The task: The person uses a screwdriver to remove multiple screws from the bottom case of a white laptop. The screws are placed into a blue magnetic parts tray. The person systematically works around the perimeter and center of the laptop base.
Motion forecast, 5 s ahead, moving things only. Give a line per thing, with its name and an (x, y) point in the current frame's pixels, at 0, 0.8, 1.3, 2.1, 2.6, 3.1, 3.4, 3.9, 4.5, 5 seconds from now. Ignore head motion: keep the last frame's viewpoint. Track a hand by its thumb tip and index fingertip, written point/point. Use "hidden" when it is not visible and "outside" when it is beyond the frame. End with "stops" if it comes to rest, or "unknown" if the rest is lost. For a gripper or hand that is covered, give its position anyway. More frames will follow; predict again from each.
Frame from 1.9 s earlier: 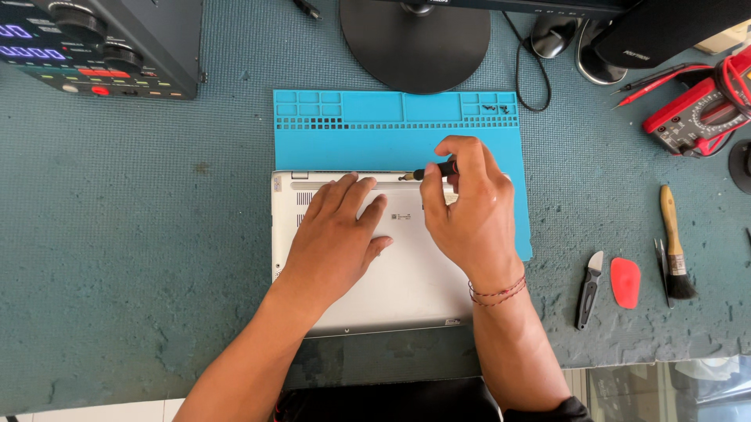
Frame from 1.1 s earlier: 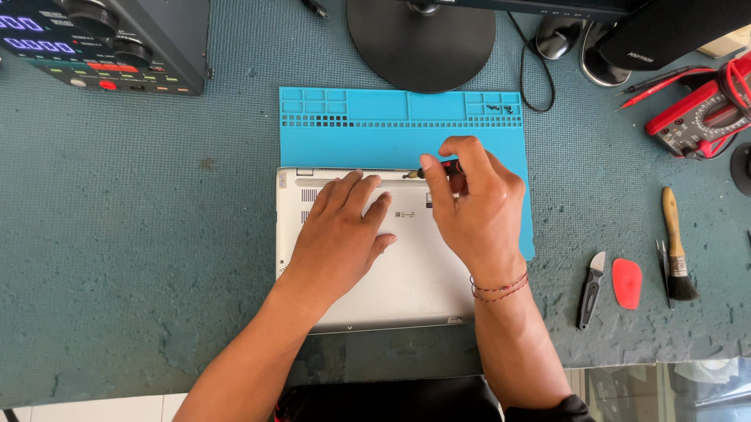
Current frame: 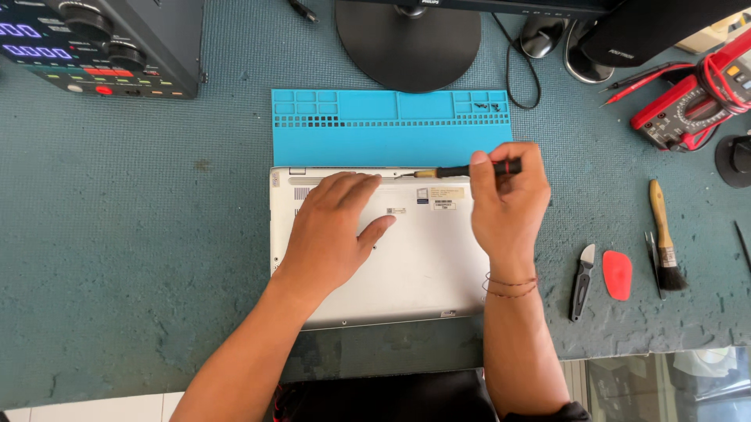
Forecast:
black and red screwdriver: (460, 171) (474, 287) (473, 314) (494, 276) (456, 274) (300, 201) (289, 195) (273, 196) (272, 188) (262, 193)
white laptop: (383, 246) (383, 246) (383, 246) (392, 242) (403, 250) stops
tiny black screw: (395, 177) (437, 280) hidden hidden hidden hidden hidden hidden hidden hidden
left hand: (385, 218)/(378, 179) (437, 292)/(442, 289) (440, 324)/(443, 317) (322, 286)/(310, 264) (330, 295)/(307, 264) (293, 236)/(278, 182) (289, 234)/(280, 194) stops
right hand: (487, 154)/(496, 162) (492, 281)/(499, 284) (487, 310)/(496, 312) (519, 269)/(526, 275) (475, 270)/(485, 272) (302, 183)/(317, 189) (289, 178)/(307, 185) (258, 189)/(275, 196) (268, 189)/(277, 181) (269, 194)/(262, 192)

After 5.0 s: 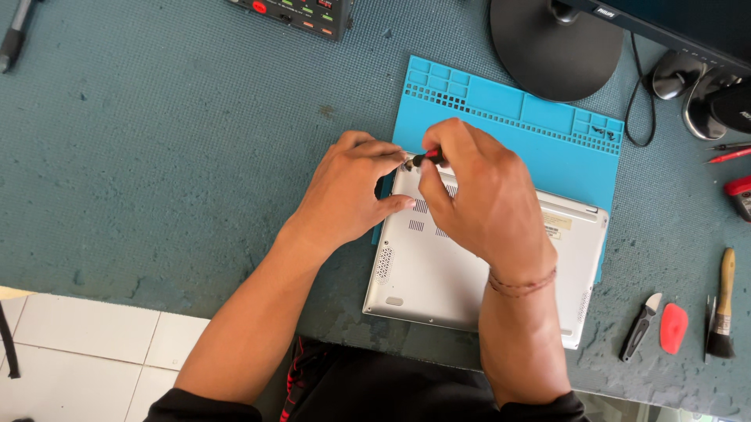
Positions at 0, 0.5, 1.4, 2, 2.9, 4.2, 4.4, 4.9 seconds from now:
black and red screwdriver: (429, 156) (434, 151) (441, 147) (442, 145) (440, 148) stops
right hand: (434, 159)/(433, 156) (436, 153)/(438, 135) (438, 145)/(439, 132) (435, 141)/(449, 143) (442, 151)/(436, 135) (440, 136)/(446, 140) (442, 152)/(439, 129) (433, 138)/(447, 144)

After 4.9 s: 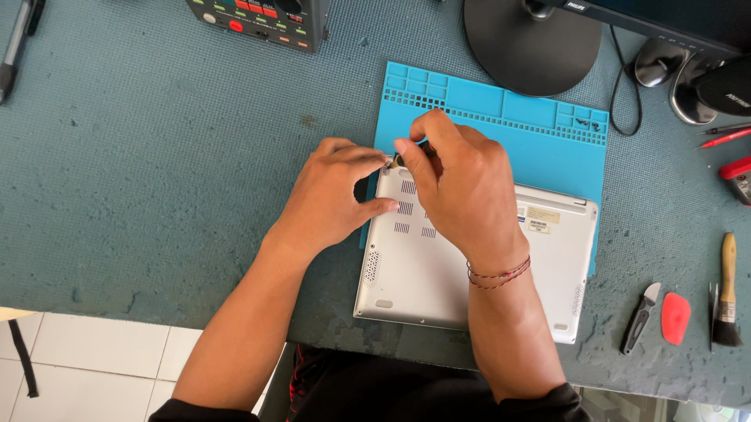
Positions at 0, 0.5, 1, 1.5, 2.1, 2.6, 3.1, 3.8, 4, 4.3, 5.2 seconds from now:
black and red screwdriver: (413, 155) (416, 151) (424, 155) (498, 200) (538, 250) (562, 275) (592, 279) (568, 285) (552, 278) (557, 267) (599, 251)
white laptop: (475, 249) (475, 249) (475, 251) (485, 255) (502, 259) stops
tiny black screw: hidden hidden (389, 171) (432, 198) (471, 247) hidden hidden hidden hidden hidden hidden
left hand: (394, 208)/(388, 162) (393, 208)/(389, 162) (392, 202)/(389, 159) (413, 200)/(417, 178) (480, 247)/(482, 250) (526, 264)/(532, 269) (544, 272)/(555, 262) (520, 270)/(519, 275) (508, 261)/(505, 263) (525, 254)/(521, 257) (538, 137)/(552, 145)
right hand: (404, 141)/(418, 147) (420, 154)/(413, 133) (430, 150)/(432, 141) (528, 194)/(531, 193) (553, 245)/(557, 243) (564, 273)/(569, 273) (600, 276)/(606, 280) (570, 276)/(577, 278) (560, 273)/(564, 275) (576, 261)/(574, 261) (615, 251)/(612, 253)

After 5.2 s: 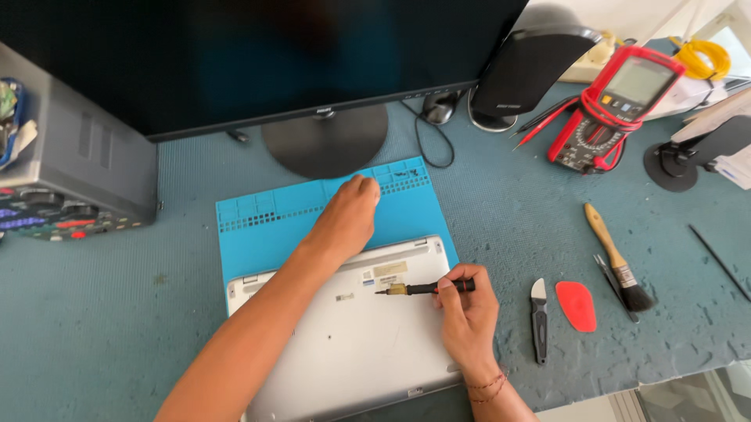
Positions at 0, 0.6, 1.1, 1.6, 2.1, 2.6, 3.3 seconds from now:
black and red screwdriver: (425, 288) (423, 289) (422, 289) (433, 276) (480, 292) (484, 296) (500, 297)
left hand: (356, 208)/(367, 210) (369, 184)/(372, 191) (378, 184)/(384, 181) (311, 252)/(314, 235) (256, 391)/(240, 361) outside/(261, 353) (419, 390)/(398, 347)
right hand: (446, 280)/(447, 282) (442, 281)/(441, 283) (441, 282)/(440, 282) (450, 274)/(453, 276) (486, 305)/(488, 290) (486, 309)/(492, 300) (515, 328)/(526, 318)

